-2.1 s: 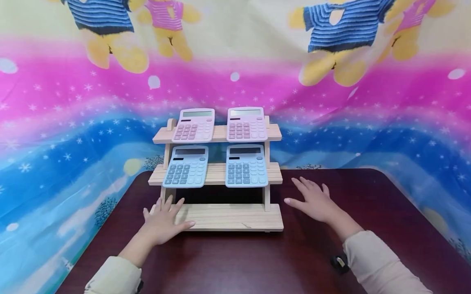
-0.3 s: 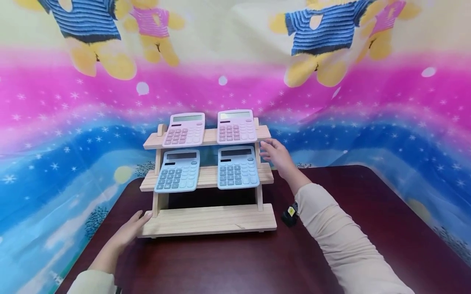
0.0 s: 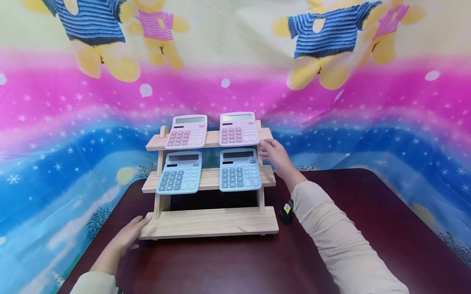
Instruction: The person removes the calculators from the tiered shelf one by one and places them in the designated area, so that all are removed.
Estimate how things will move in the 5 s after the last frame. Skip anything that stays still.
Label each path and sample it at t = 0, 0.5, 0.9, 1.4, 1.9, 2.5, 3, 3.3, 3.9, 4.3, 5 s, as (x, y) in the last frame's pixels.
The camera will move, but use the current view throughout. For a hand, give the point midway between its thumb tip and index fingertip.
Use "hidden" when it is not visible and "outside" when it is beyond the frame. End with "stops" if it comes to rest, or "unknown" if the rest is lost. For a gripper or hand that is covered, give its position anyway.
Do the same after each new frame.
pink calculator: (239, 129) (239, 129) (239, 129) (238, 128) (239, 130) (241, 133) (242, 134) (246, 135) (262, 139) (279, 148) (296, 154)
right hand: (264, 141) (262, 137) (261, 136) (259, 137) (260, 138) (264, 141) (267, 144) (272, 146) (291, 151) (308, 160) (324, 170)

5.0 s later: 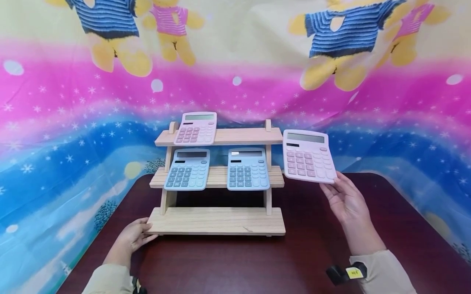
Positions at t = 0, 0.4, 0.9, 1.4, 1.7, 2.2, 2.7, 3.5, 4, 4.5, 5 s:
pink calculator: (308, 156) (316, 164) (318, 175) (317, 181) (313, 186) (308, 192) (306, 194) (306, 197) stops
right hand: (337, 174) (346, 184) (345, 193) (344, 198) (338, 200) (333, 205) (332, 206) (331, 209) (332, 211) (330, 214) (330, 218)

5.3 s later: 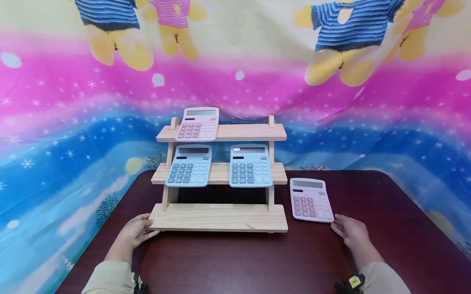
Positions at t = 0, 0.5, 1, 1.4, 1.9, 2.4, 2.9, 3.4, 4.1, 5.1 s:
right hand: (339, 216) (340, 204) (322, 189) (306, 179) (286, 168) (270, 162) (260, 157) (249, 149) (237, 144) (219, 137)

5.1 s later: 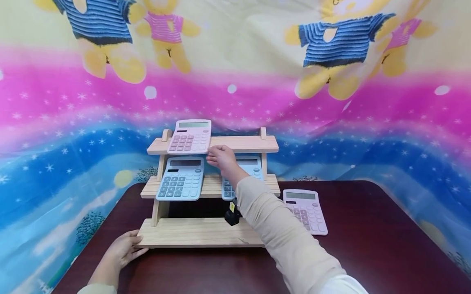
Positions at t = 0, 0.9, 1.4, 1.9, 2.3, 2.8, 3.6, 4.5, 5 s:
pink calculator: (190, 136) (190, 137) (192, 141) (194, 146) (200, 148) (215, 153) (245, 155) (291, 157) (312, 163)
right hand: (211, 148) (207, 148) (211, 151) (214, 157) (222, 161) (238, 167) (273, 174) (319, 177) (342, 184)

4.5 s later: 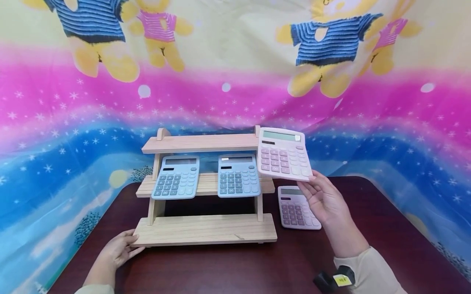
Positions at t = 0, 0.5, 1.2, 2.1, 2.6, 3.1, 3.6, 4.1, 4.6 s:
pink calculator: (284, 154) (305, 160) (328, 176) (344, 189) (351, 197) (352, 204) (346, 204) stops
right hand: (312, 173) (333, 180) (356, 195) (371, 208) (377, 216) stops

